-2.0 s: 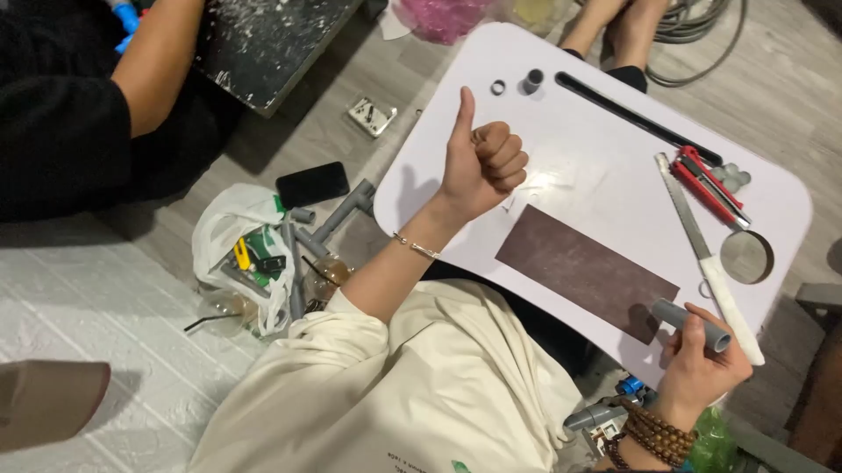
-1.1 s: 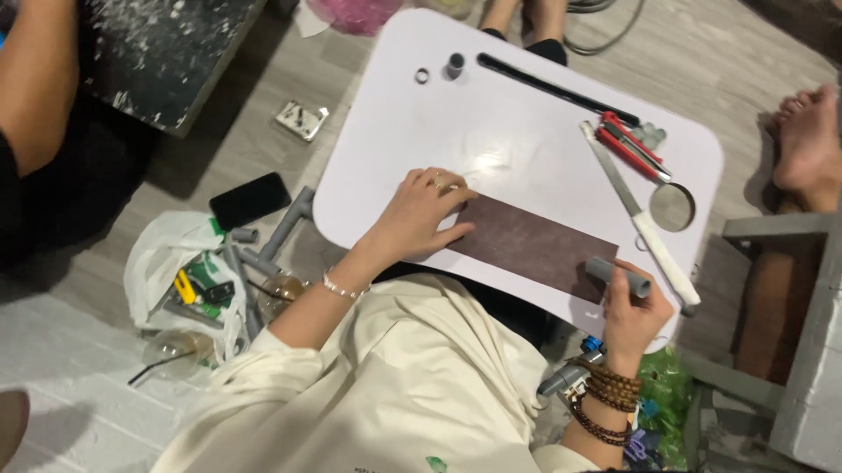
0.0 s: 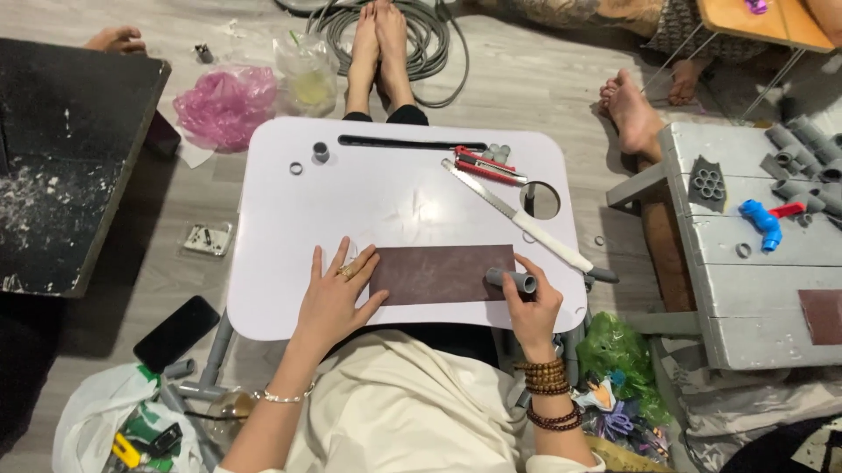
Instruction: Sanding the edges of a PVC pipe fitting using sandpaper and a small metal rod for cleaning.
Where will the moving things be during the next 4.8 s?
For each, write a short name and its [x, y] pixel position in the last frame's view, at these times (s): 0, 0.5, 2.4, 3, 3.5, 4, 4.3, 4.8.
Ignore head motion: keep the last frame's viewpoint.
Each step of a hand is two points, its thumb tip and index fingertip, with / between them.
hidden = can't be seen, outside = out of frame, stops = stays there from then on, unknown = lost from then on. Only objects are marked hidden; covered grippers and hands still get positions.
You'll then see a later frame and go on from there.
gray PVC pipe piece: [510, 280] [677, 152] hidden [437, 249] [453, 237] [415, 266] [414, 256] [409, 269]
left hand: [389, 294]/[378, 258] [390, 300]/[378, 259] [398, 288]/[387, 247] [407, 291]/[393, 246] [417, 289]/[403, 244] [398, 298]/[389, 249] [397, 299]/[385, 251] [394, 293]/[382, 246]
right hand: [507, 274]/[514, 257] [711, 137]/[753, 97] unknown

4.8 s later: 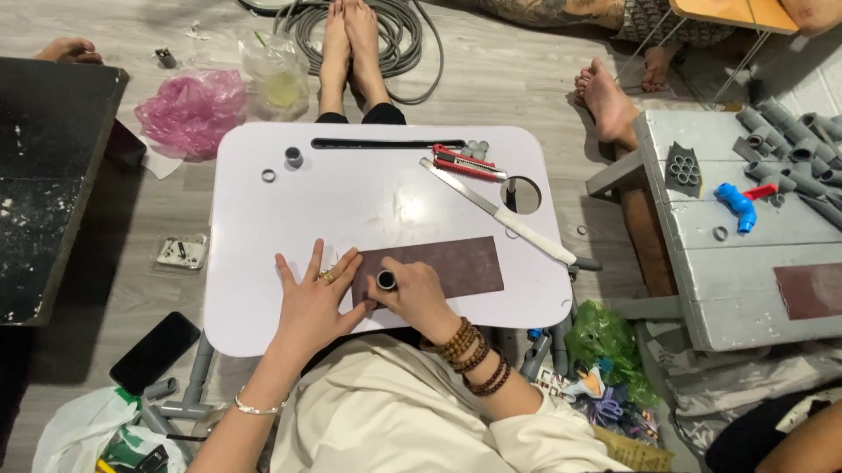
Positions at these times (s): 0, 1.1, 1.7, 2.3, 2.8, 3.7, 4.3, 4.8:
right hand: [366, 274]/[394, 282] [369, 276]/[395, 289] [364, 265]/[382, 276] [365, 273]/[393, 286] [368, 262]/[389, 274] [369, 279]/[391, 282] [359, 289]/[382, 287] [371, 285]/[388, 283]

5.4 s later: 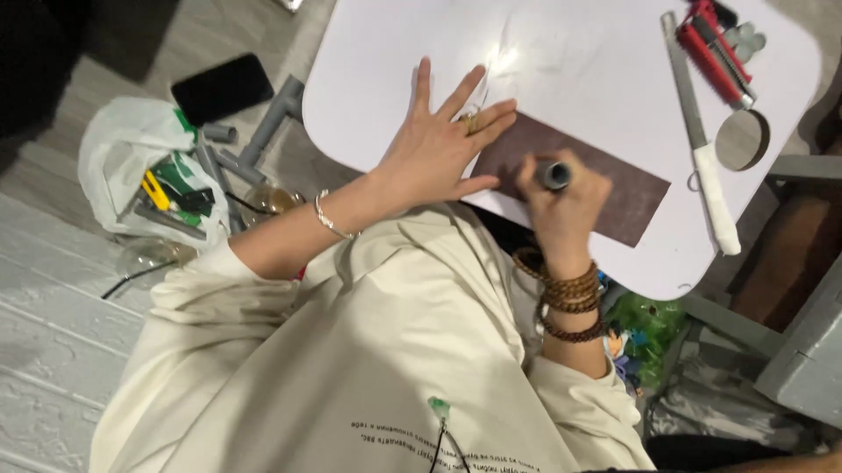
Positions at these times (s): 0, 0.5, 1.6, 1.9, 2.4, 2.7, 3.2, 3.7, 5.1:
gray PVC pipe piece: [553, 175] [564, 162] [567, 177] [564, 177] [570, 166] [568, 163] [579, 180] [558, 166] [546, 177]
right hand: [522, 155]/[532, 165] [536, 145]/[543, 153] [540, 157]/[546, 162] [537, 157]/[543, 164] [544, 147]/[550, 157] [543, 147]/[548, 154] [546, 163]/[552, 169] [537, 151]/[545, 168] [528, 153]/[530, 167]

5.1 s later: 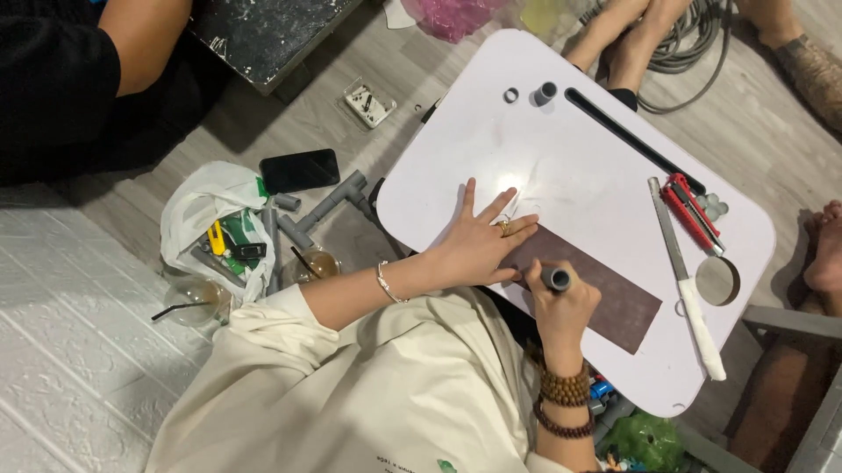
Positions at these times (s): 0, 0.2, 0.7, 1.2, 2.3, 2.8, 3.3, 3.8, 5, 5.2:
gray PVC pipe piece: [555, 279] [581, 274] [587, 263] [575, 261] [584, 274] [557, 268] [576, 273] [563, 283] [582, 301] [580, 301]
right hand: [542, 257]/[542, 268] [563, 255]/[562, 269] [568, 247]/[572, 277] [557, 246]/[560, 264] [560, 253]/[567, 279] [543, 248]/[546, 255] [552, 257]/[556, 267] [546, 259]/[551, 276] [570, 291]/[592, 279] [569, 291]/[591, 276]

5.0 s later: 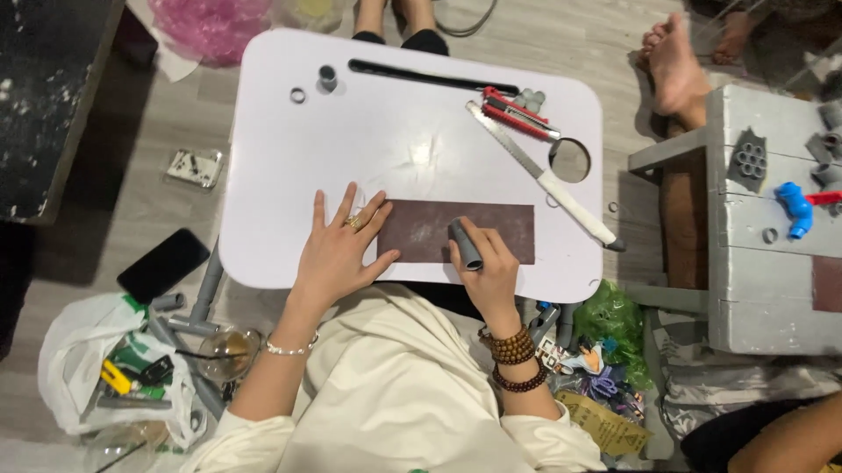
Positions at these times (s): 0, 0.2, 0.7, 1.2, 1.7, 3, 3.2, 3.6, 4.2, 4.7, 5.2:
gray PVC pipe piece: [464, 244] [463, 246] [487, 251] [470, 245] [483, 254] [462, 248] [464, 245] [481, 239] [477, 234] [477, 231] [480, 220]
right hand: [451, 242]/[460, 220] [450, 242]/[457, 220] [468, 240]/[479, 221] [462, 245]/[472, 224] [463, 250]/[473, 229] [449, 240]/[461, 222] [451, 238]/[464, 220] [466, 234]/[483, 223] [464, 229]/[477, 221] stops

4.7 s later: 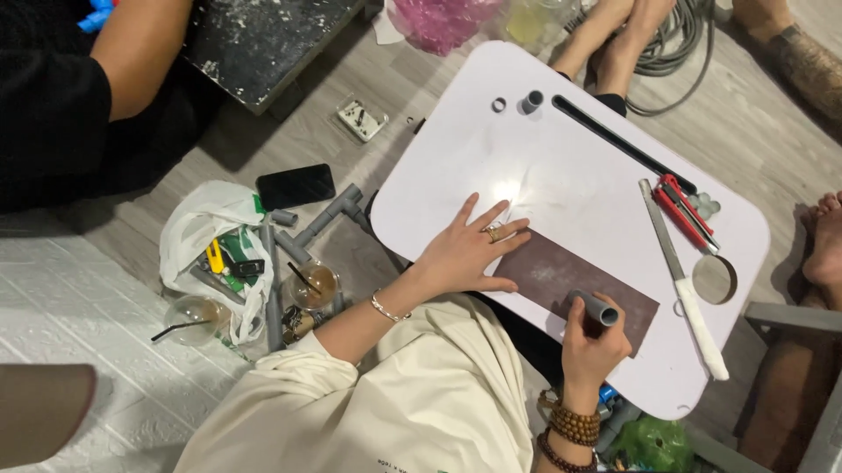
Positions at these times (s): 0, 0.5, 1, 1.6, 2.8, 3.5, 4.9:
gray PVC pipe piece: [593, 307] [602, 299] [601, 302] [592, 305] [593, 303] [602, 310] [552, 281]
left hand: [516, 291]/[526, 233] [518, 288]/[526, 229] [517, 291]/[527, 232] [516, 294]/[524, 236] [517, 292]/[528, 236] [515, 287]/[525, 232] [497, 275]/[514, 226]
right hand: [577, 297]/[594, 295] [579, 294]/[593, 294] [576, 294]/[588, 299] [568, 298]/[585, 305] [567, 300]/[591, 302] [581, 286]/[586, 289] [539, 254]/[531, 268]

